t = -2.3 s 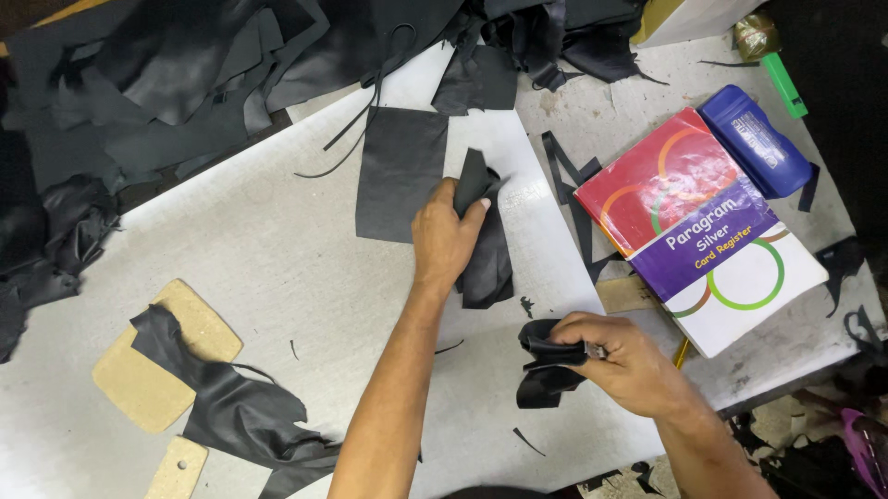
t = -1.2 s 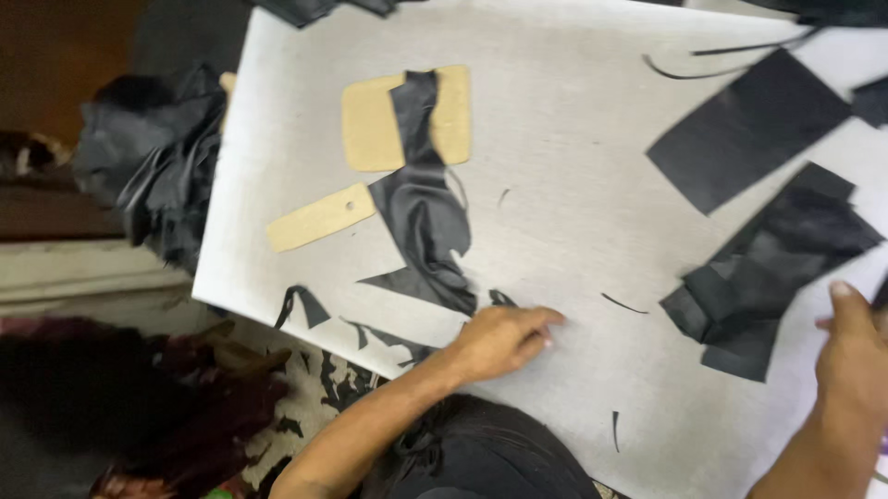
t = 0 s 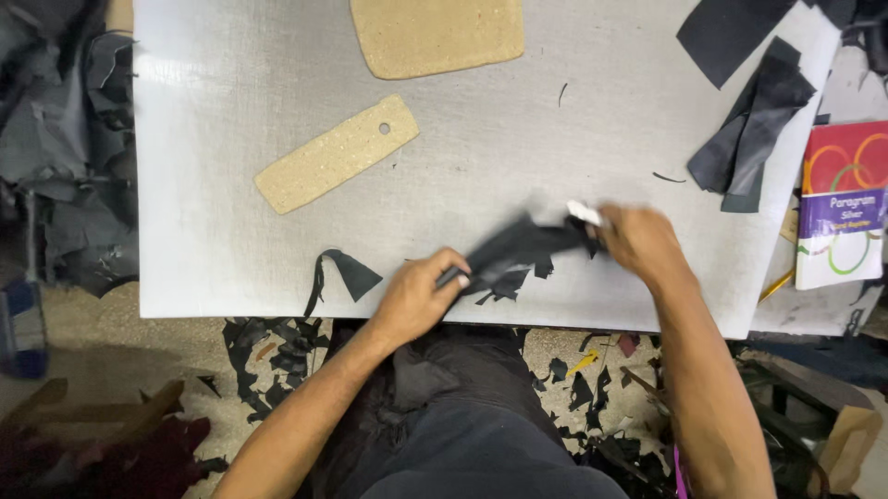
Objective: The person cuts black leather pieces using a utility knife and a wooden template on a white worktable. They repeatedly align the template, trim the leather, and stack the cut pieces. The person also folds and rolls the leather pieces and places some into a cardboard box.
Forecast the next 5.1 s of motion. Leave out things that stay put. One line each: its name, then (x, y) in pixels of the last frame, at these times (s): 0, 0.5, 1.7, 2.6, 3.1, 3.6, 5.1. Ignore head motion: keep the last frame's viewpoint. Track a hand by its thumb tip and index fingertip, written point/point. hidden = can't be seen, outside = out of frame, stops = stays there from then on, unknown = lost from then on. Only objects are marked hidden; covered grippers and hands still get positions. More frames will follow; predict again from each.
metal utility knife: (587, 215) (652, 205) (662, 188) (559, 190) (476, 188) (593, 216) (491, 272)
narrow wooden template with hole: (337, 154) (337, 154) (547, 201) (540, 201) (553, 201) stops
irregular black leather offcut: (520, 249) (522, 207) (518, 184) (541, 184) stops
left hand: (460, 283)/(458, 277) (420, 186)/(420, 157) (544, 272)/(525, 212) (539, 283)/(519, 219) (532, 285)/(515, 226) (553, 251)/(563, 199) (510, 197)/(554, 200)
right hand: (594, 233)/(597, 237) (634, 212)/(648, 213) (636, 196)/(653, 187) (577, 210)/(570, 186) (510, 212)/(496, 183) (598, 236)/(605, 216) (507, 288)/(498, 264)

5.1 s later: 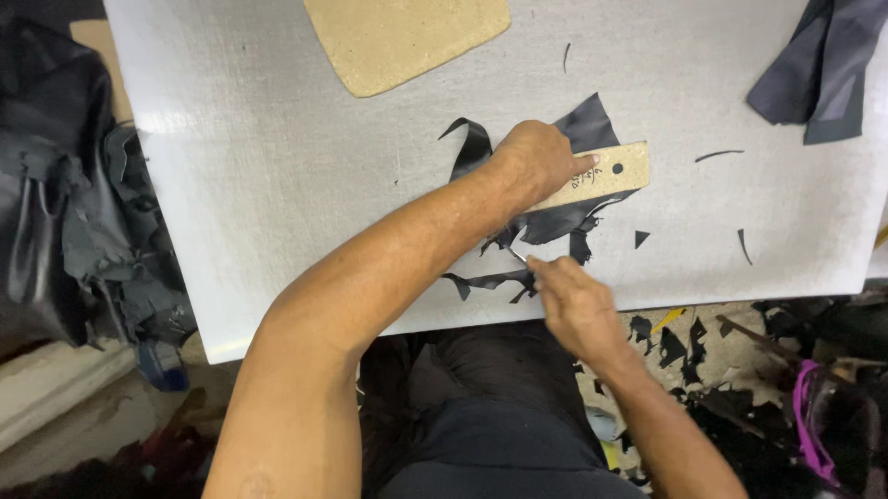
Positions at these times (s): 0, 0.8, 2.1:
metal utility knife: (524, 259) (668, 188) hidden
irregular black leather offcut: (552, 187) (552, 187) (411, 338)
left hand: (537, 171)/(589, 163) (511, 187)/(572, 150) (408, 376)/(410, 366)
right hand: (545, 273)/(531, 250) (691, 196)/(685, 182) unknown

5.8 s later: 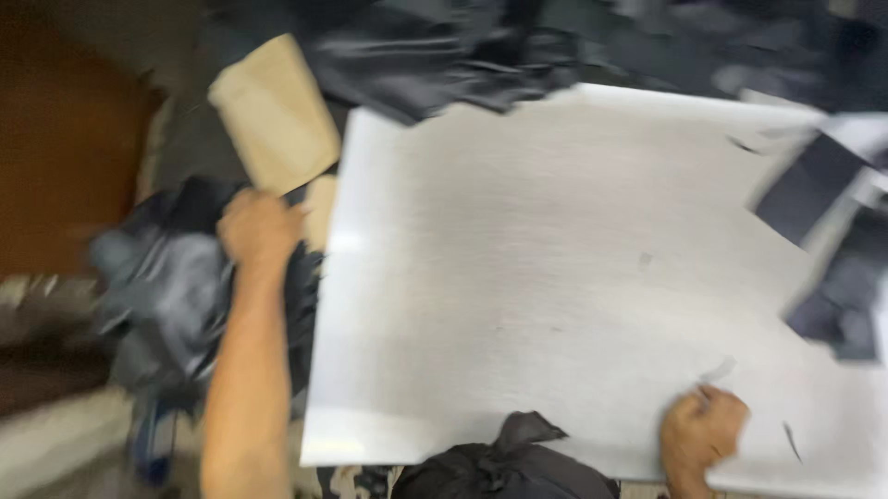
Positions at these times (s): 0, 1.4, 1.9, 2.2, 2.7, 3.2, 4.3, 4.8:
metal utility knife: (703, 396) outside stops
large sleeve-shaped leather panels: hidden (792, 45) (817, 92) outside (554, 317) (592, 318) (607, 362) outside
right hand: (701, 399)/(707, 391) (880, 34)/outside (844, 8)/(848, 14) outside (591, 425)/(579, 381) (661, 451)/(662, 435) outside/(775, 462) outside

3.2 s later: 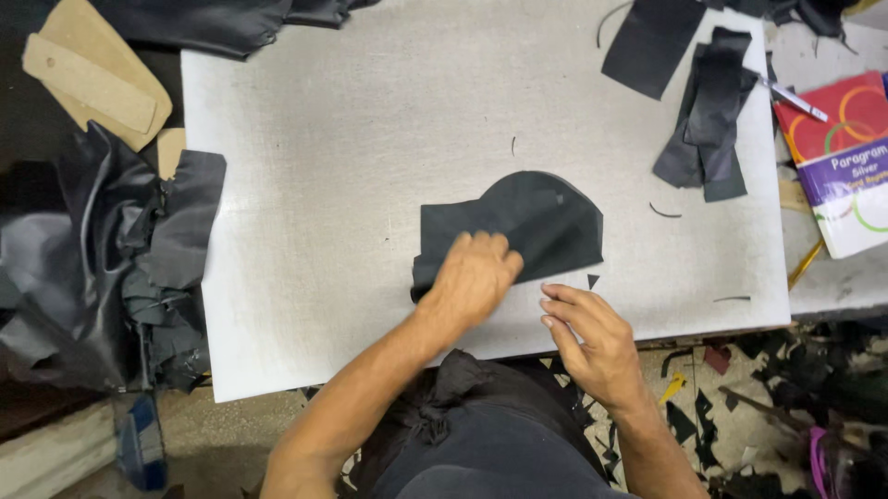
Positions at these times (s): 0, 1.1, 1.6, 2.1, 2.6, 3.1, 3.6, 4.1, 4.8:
large sleeve-shaped leather panels: (513, 233) (521, 265) (630, 392) (354, 163) (380, 201) (389, 218) (326, 222) stops
left hand: (502, 275)/(503, 269) (524, 353)/(535, 296) (460, 282)/(466, 270) (328, 70)/(312, 23) (397, 229)/(358, 198) (397, 238)/(359, 205) (474, 90)/(458, 49) outside outside
right hand: (547, 318)/(546, 303) (651, 321)/(620, 288) outside (551, 265)/(567, 248) (552, 261)/(559, 264) (549, 269)/(566, 273) (610, 102)/(617, 91) outside outside

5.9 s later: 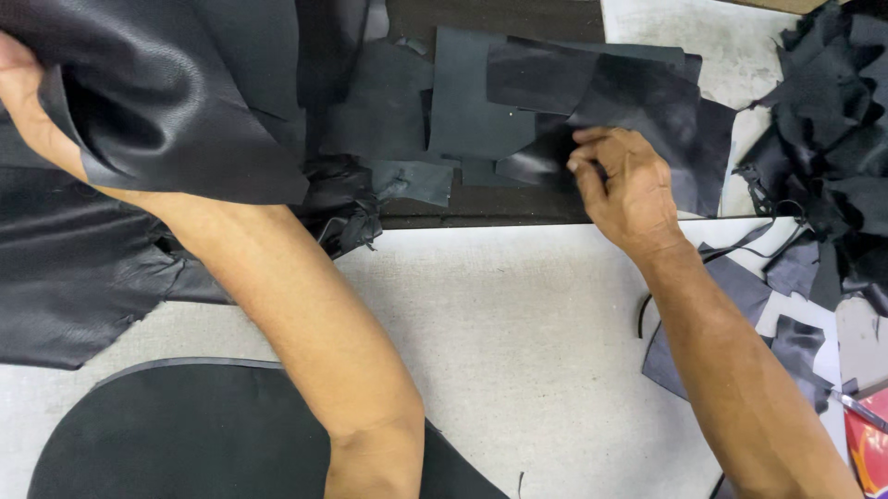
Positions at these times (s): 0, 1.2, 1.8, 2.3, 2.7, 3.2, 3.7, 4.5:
stack of cut black leather panels: (166, 97) (195, 90) (192, 86) (600, 104) (580, 99) (570, 103) (571, 95) (561, 91)
glossy black leather panel: (624, 122) (628, 128) (584, 105) hidden hidden hidden hidden hidden
left hand: (130, 51)/(120, 34) (131, 27)/(123, 25) (154, 25)/(149, 33) (636, 167)/(625, 78) (622, 166)/(595, 77) (557, 140)/(576, 98) (574, 137)/(582, 82) (523, 135)/(571, 84)
right hand: (572, 173)/(578, 160) (579, 179)/(581, 174) (493, 152)/(487, 137) (734, 169)/(712, 175) (692, 158)/(695, 148) (686, 186)/(744, 164) (671, 188)/(753, 162) (665, 188)/(751, 162)

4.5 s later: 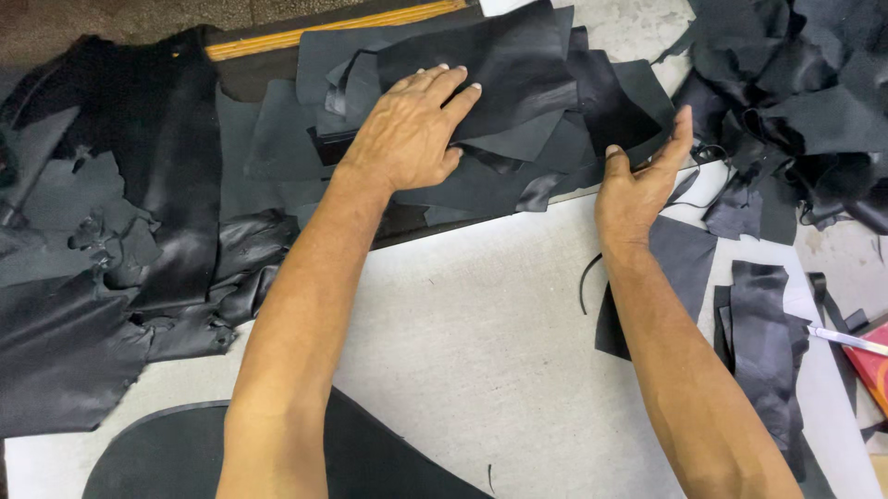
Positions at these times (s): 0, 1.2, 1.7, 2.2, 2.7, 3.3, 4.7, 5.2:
stack of cut black leather panels: (479, 90) (473, 82) (465, 73) (455, 59) (475, 66) (473, 69) (378, 47) (162, 103)
leather panel with orange marking: hidden hidden hidden hidden hidden hidden (494, 127) (473, 113)
left hand: (447, 142)/(474, 84) (444, 92)/(473, 56) (515, 126)/(488, 42) (507, 92)/(468, 61) (520, 116)/(493, 51) (518, 113)/(492, 53) (337, 32)/(329, 26) (59, 115)/(64, 77)
right hand: (612, 153)/(687, 106) (569, 155)/(581, 125) (574, 97)/(585, 76) (538, 19)/outside (558, 87)/(600, 36) (560, 82)/(576, 13) (565, 21)/outside (556, 60)/(562, 39)

